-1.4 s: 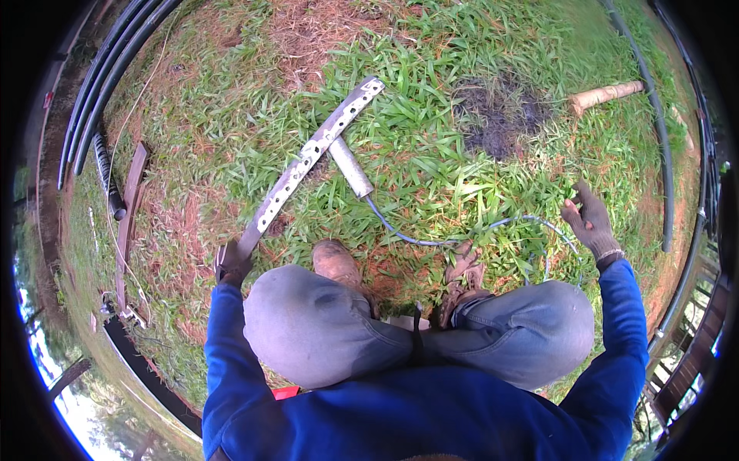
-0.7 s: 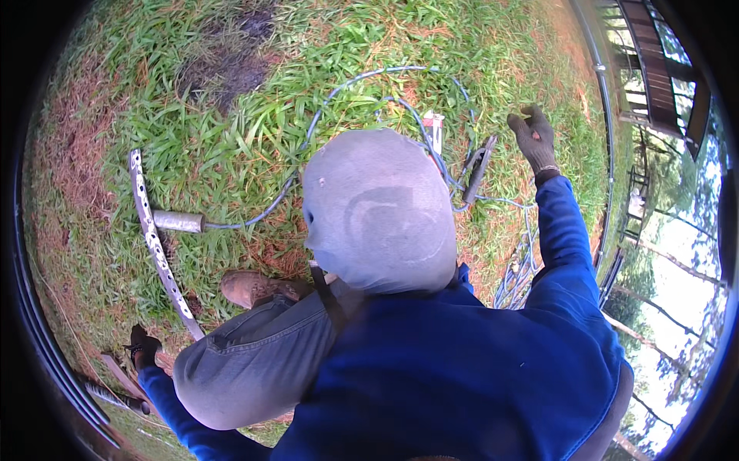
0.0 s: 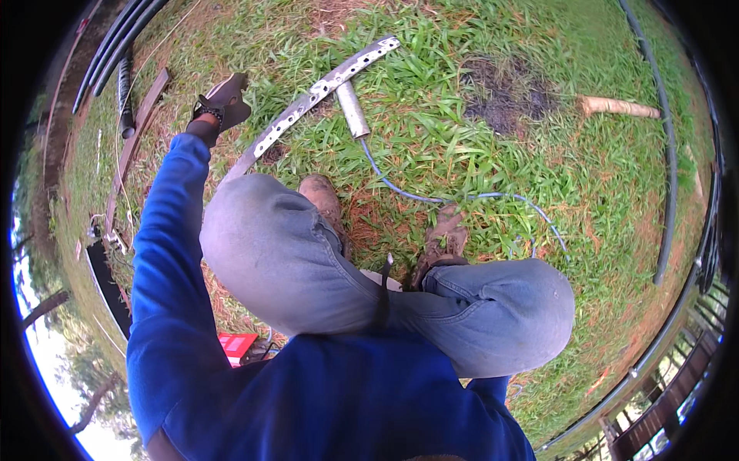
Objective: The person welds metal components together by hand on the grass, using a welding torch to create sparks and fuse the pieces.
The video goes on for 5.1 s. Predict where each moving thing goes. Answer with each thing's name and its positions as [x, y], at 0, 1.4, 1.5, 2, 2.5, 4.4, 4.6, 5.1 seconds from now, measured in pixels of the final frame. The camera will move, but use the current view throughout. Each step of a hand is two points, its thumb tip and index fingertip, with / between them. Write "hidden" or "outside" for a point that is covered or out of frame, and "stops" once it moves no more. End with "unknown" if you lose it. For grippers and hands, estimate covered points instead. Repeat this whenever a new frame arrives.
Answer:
perforated curved metal bar: [303, 105] [321, 120] [329, 117] [318, 118] stops
welding electrode holder: hidden [412, 106] [412, 111] [396, 117] [416, 77] [436, 75] stops
left hand: [241, 106]/[243, 84] [225, 187]/[231, 191] [232, 180]/[238, 188] [220, 185]/[226, 191] [227, 193]/[227, 182] [224, 186]/[226, 190] [228, 193]/[227, 180] [227, 194]/[225, 181]
right hand: [523, 332]/[526, 342] [433, 150]/[440, 138] [435, 156]/[442, 141] [422, 164]/[427, 137] [434, 133]/[439, 107] [452, 116]/[461, 98] stops

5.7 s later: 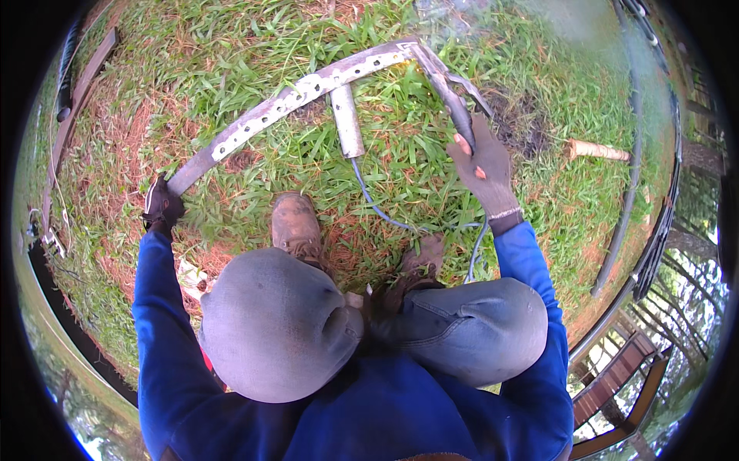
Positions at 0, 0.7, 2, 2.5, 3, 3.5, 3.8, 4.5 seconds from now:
welding electrode holder: [447, 95] [471, 102] [454, 98] [448, 96] [447, 97] [469, 92] [458, 96] [432, 96]
right hand: [456, 141]/[473, 128] [471, 149]/[476, 145] [459, 148]/[472, 130] [452, 145]/[466, 127] [451, 140]/[466, 126] [469, 146]/[477, 139] [460, 147]/[461, 146] [442, 147]/[447, 138]

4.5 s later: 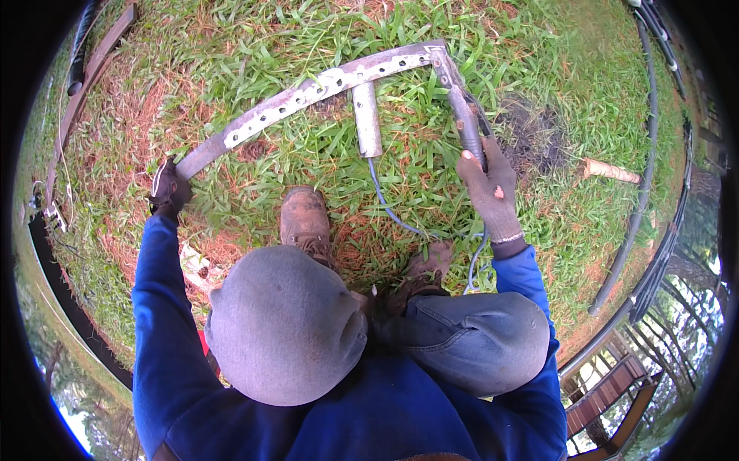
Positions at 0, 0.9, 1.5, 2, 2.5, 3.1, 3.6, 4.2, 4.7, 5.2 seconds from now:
perforated curved metal bar: [304, 95] [295, 93] [303, 94] [306, 94] [309, 94] [294, 90] [302, 91] [312, 80] stops
welding electrode holder: [460, 104] [461, 113] [458, 110] [460, 113] [459, 110] [447, 97] [560, 154] [553, 186] [561, 182] [539, 213]
left hand: [176, 169]/[179, 159] [165, 171]/[166, 155] [176, 174]/[177, 153] [178, 177]/[178, 154] [180, 170]/[183, 150] [163, 183]/[161, 167] [175, 167]/[170, 160] [156, 187]/[139, 159] [196, 264]/[190, 258] [251, 179]/[252, 150]
right hand: [464, 156]/[470, 148] [459, 154]/[467, 144] [459, 152]/[469, 142] [459, 152]/[467, 138] [461, 152]/[471, 143] [451, 145]/[464, 136] [536, 182]/[529, 176] [537, 212]/[536, 185] [537, 216]/[555, 200] [517, 240]/[542, 234]

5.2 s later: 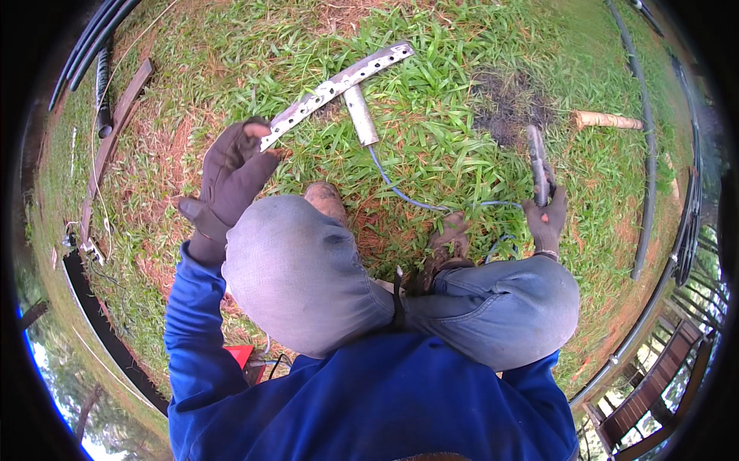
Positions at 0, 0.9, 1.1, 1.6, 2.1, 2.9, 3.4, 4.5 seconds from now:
welding electrode holder: [539, 167] [504, 213] [504, 213] [504, 213] [504, 213] [504, 213] [504, 213] [578, 180]
thin welding rod: hidden hidden hidden hidden hidden [571, 216] [466, 139] [417, 125]
left hand: [268, 155]/[267, 134] [407, 242]/[420, 235] [413, 246]/[423, 234] [405, 236]/[425, 220] [406, 239]/[414, 216] [484, 219]/[505, 174] [447, 163]/[456, 148] [383, 131]/[399, 109]
right hand: [529, 201]/[551, 190] [514, 297]/[513, 296] [520, 281]/[519, 284] [519, 277]/[518, 278] [522, 270]/[525, 277] [632, 201]/[629, 204] [513, 194]/[539, 186] [569, 214]/[599, 176]

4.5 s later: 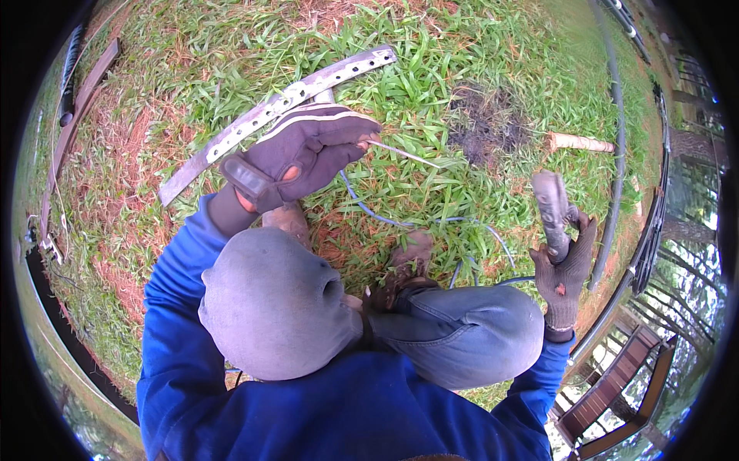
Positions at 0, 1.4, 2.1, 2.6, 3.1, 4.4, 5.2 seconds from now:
welding electrode holder: [554, 219] [570, 176] [544, 167] [496, 149] [499, 152] [494, 155] [489, 151]
thin welding rod: [395, 150] [490, 65] [481, 69] [428, 70] [432, 73] [425, 81] [426, 82]
left hand: [357, 153]/[377, 130] [166, 203]/[161, 182] [173, 198]/[171, 186] [166, 201]/[168, 193] stops
right hand: [539, 245]/[573, 211] [547, 224]/[556, 209] [527, 224]/[552, 193] [500, 215]/[521, 179] [502, 217]/[519, 180] [502, 217]/[516, 183] [499, 211]/[511, 184]

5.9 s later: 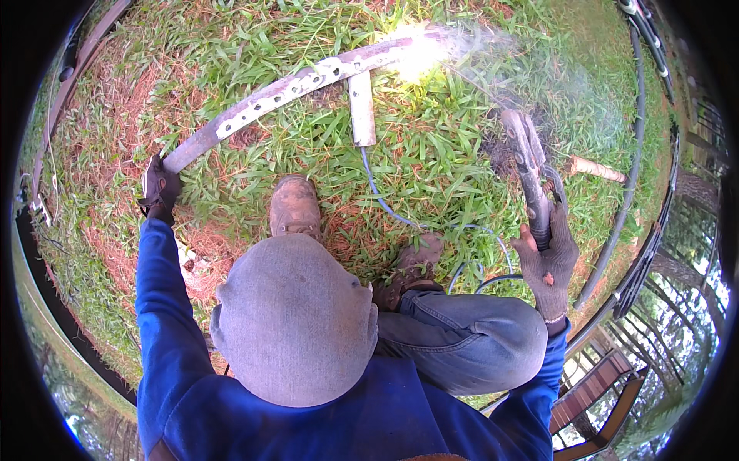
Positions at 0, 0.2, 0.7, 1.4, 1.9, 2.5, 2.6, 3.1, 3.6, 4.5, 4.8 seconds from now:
perforated curved metal bar: [297, 84] [292, 85] [293, 86] [296, 84] [313, 82] [310, 81] [314, 83] [324, 84] [336, 78] [349, 80] [339, 93]
welding electrode holder: [530, 175] [529, 176] [527, 175] [524, 170] [613, 209] [599, 202] [597, 195] [590, 192] [613, 221] [605, 227] [580, 217]
thin welding rod: [476, 84] [474, 87] [471, 86] [468, 81] [612, 105] [585, 86] [580, 80] [567, 63] [638, 116] [632, 128] [578, 100]
left hand: [164, 169]/[168, 157] [163, 169]/[165, 156] [163, 171]/[166, 157] [165, 167]/[167, 160] [191, 184]/[190, 170] [191, 186]/[185, 170] [196, 186]/[191, 167] [226, 189]/[214, 168] [191, 194]/[193, 185] [218, 183]/[210, 169] [213, 166]/[208, 154]
right hand: [518, 235]/[541, 204] [517, 236]/[540, 203] [517, 236]/[538, 203] [521, 232]/[542, 199] [565, 239]/[583, 225] [558, 240]/[574, 223] [555, 235]/[570, 217] [552, 232]/[561, 218] [572, 241]/[572, 237] [560, 244]/[570, 237] [542, 246]/[557, 234]

